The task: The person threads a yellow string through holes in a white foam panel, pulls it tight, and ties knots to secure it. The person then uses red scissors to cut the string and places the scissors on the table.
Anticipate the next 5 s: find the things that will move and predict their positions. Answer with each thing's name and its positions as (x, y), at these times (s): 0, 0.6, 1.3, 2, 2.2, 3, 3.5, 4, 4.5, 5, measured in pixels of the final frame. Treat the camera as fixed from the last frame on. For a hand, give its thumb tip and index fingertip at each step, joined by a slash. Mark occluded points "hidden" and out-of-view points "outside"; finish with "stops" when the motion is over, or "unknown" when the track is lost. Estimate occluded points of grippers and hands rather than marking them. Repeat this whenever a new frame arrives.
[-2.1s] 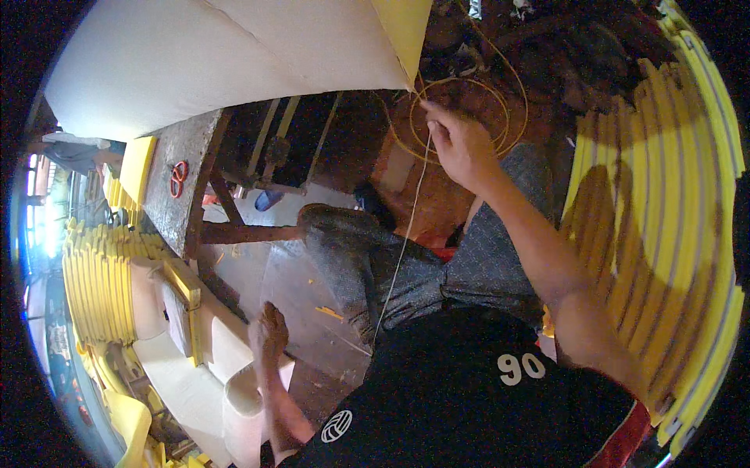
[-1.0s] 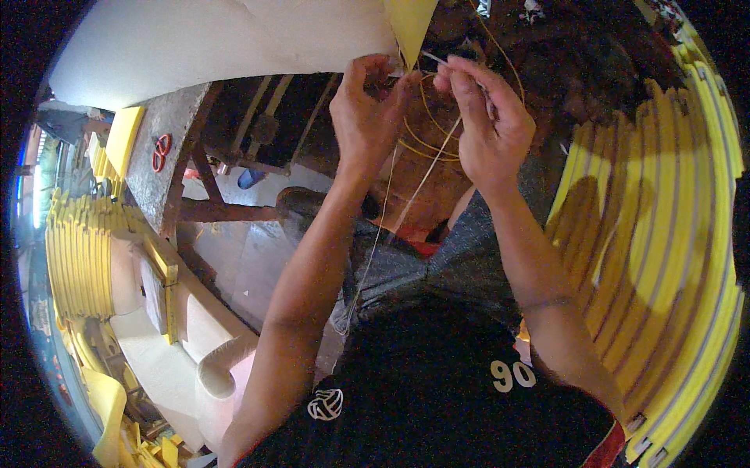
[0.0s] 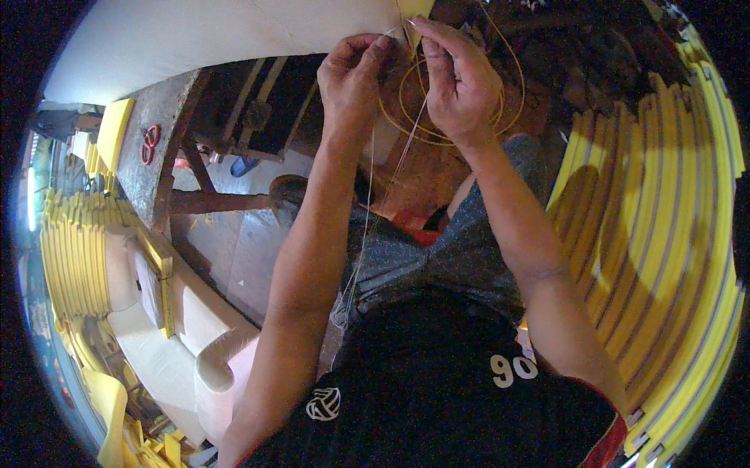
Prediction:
pale yellow sewing thread: (408, 145) (408, 143) (410, 140) (410, 140) (413, 135) (413, 135) (419, 139) (412, 129) (448, 145) (425, 31)
curved metal needle: (401, 26) (397, 24) (401, 25) (402, 19) (401, 19) (405, 19) (404, 20) (415, 26) (424, 31) (406, 19)
left hand: (385, 42)/(387, 43) (387, 42)/(388, 43) (393, 57)/(389, 52) (419, 77)/(414, 70) (418, 76)/(412, 71) (423, 81)/(417, 72) (428, 80)/(420, 72) (425, 79)/(417, 63) (445, 106)/(444, 94) (413, 36)/(422, 43)
right hand: (426, 41)/(423, 27) (431, 37)/(420, 25) (421, 42)/(410, 27) (430, 25)/(420, 9) (429, 28)/(416, 10) (429, 14)/(425, 6) (429, 21)/(425, 11) (417, 9)/(418, 5) (445, 16)/(437, 16) (451, 20)/(439, 3)

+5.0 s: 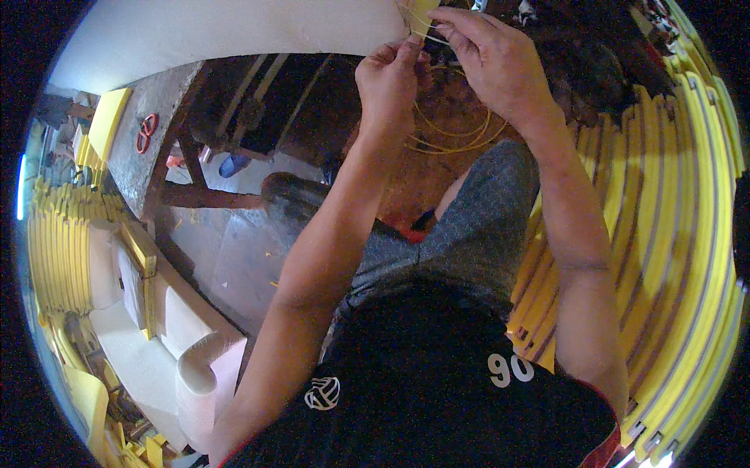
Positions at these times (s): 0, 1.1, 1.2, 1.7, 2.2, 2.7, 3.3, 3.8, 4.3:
pale yellow sewing thread: (429, 37) (362, 109) (361, 108) (355, 137) (352, 154) (377, 146) (449, 197) (390, 181) (388, 202)
left hand: (416, 42)/(423, 50) (281, 317)/(280, 318) (282, 322)/(282, 323) (299, 332)/(298, 335) (302, 377)/(297, 379) (277, 324)/(276, 328) (402, 250)/(404, 253) (314, 261)/(313, 257) (317, 258)/(320, 250)
right hand: (454, 29)/(445, 13) (499, 78)/(494, 59) (495, 66)/(493, 49) (542, 73)/(547, 68) (413, 82)/(394, 79) (384, 191)/(370, 184) (484, 140)/(482, 131) (470, 145)/(476, 118) (474, 160)/(467, 155)

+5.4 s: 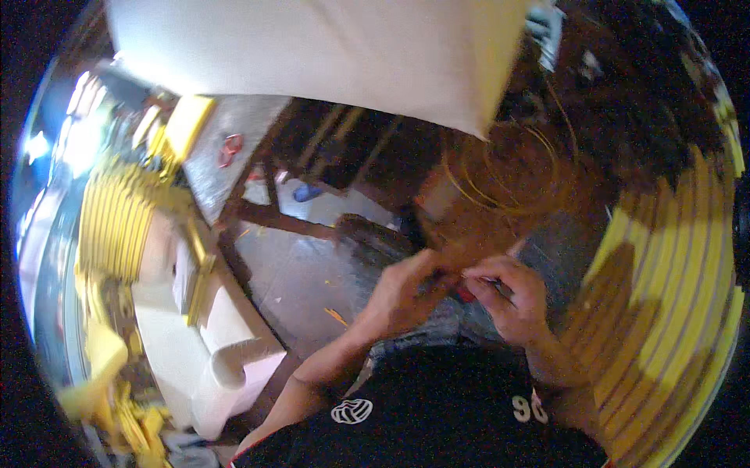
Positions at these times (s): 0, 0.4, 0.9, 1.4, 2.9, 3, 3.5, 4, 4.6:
pale yellow sewing thread: (457, 276) (495, 205) (503, 151) (488, 141) (492, 153) stops
curved metal needle: hidden (503, 209) (520, 134) (497, 113) (495, 111) (497, 110) (495, 109) (487, 109) (483, 111)
left hand: (451, 279)/(448, 270) (475, 204)/(460, 194) (480, 120)/(467, 118) (472, 131)/(464, 130) (470, 136)/(466, 136) stops
right hand: (470, 287)/(467, 272) (519, 232)/(517, 218) (537, 155)/(533, 140) (512, 131)/(510, 118) (520, 118)/(509, 109) (519, 120)/(508, 110) (519, 124)/(507, 111) (501, 125)/(497, 112) (500, 115)/(496, 102)

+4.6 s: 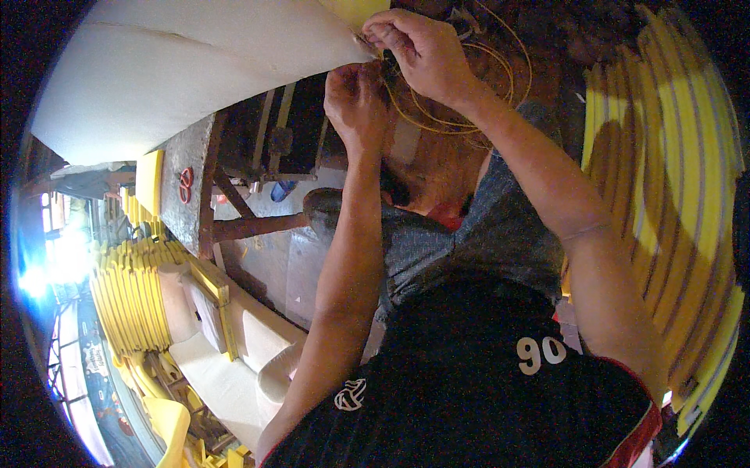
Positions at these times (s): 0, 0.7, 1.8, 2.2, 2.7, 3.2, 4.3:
pale yellow sewing thread: (389, 68) (384, 61) (374, 42) (368, 34) (394, 29) (389, 20) (474, 46)
curved metal needle: (361, 35) hidden (358, 20) (357, 26) (375, 6) (412, 9) hidden
left hand: (366, 68)/(368, 66) (380, 71)/(378, 65) (367, 74)/(367, 72) (376, 48)/(369, 52) (385, 62)/(376, 66) (386, 73)/(384, 83) (396, 61)/(405, 65)
right hand: (379, 30)/(370, 21) (361, 29)/(367, 27) (384, 16)/(386, 18) (377, 24)/(385, 21) (401, 4)/(387, 18) (441, 16)/(411, 22) unknown

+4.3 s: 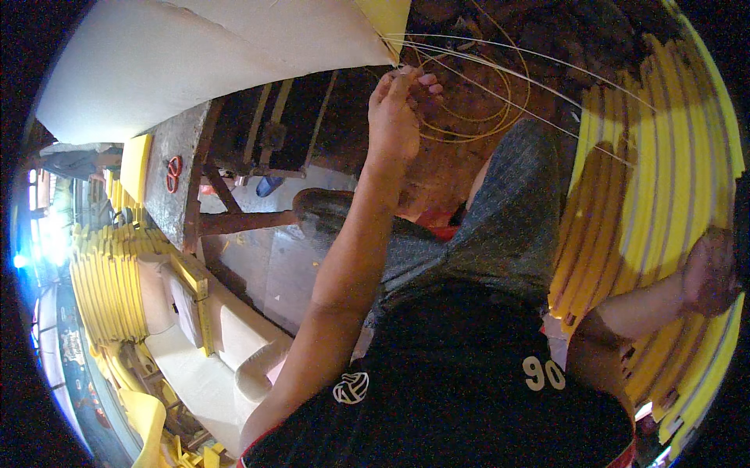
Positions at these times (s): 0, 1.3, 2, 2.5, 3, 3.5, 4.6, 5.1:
pale yellow sewing thread: (492, 66) (482, 99) (487, 112) (480, 106) (496, 90) (505, 108) (369, 152) (398, 203)
left hand: (407, 68)/(415, 73) (404, 65)/(413, 55) (415, 67)/(423, 66) (395, 75)/(400, 74) (399, 60)/(386, 65) (410, 71)/(401, 70) (343, 384)/(340, 388) (345, 400)/(342, 403)

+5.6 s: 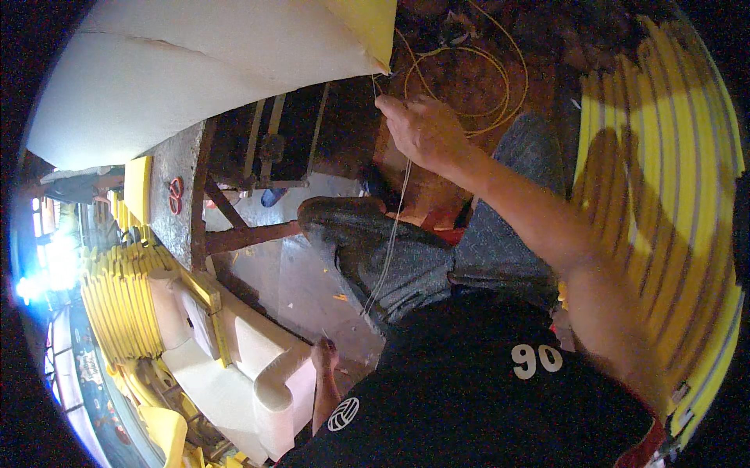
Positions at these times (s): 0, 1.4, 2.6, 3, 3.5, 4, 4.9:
pale yellow sewing thread: (400, 205) (417, 226) (390, 81) (390, 85) (387, 88) (390, 89) (393, 82)
curved metal needle: hidden (435, 104) (383, 59) (382, 63) (374, 62) (374, 63) hidden
left hand: (332, 341)/(329, 342) (390, 101)/(383, 98) (392, 89)/(378, 65) (390, 93)/(378, 64) (390, 92)/(378, 65) (391, 93)/(380, 66) (400, 92)/(381, 64)
right hand: (392, 119)/(381, 106) (448, 114)/(441, 98) (404, 65)/(400, 48) (400, 70)/(389, 50) (396, 74)/(380, 56) (396, 79)/(376, 72) (393, 56)/(382, 43)

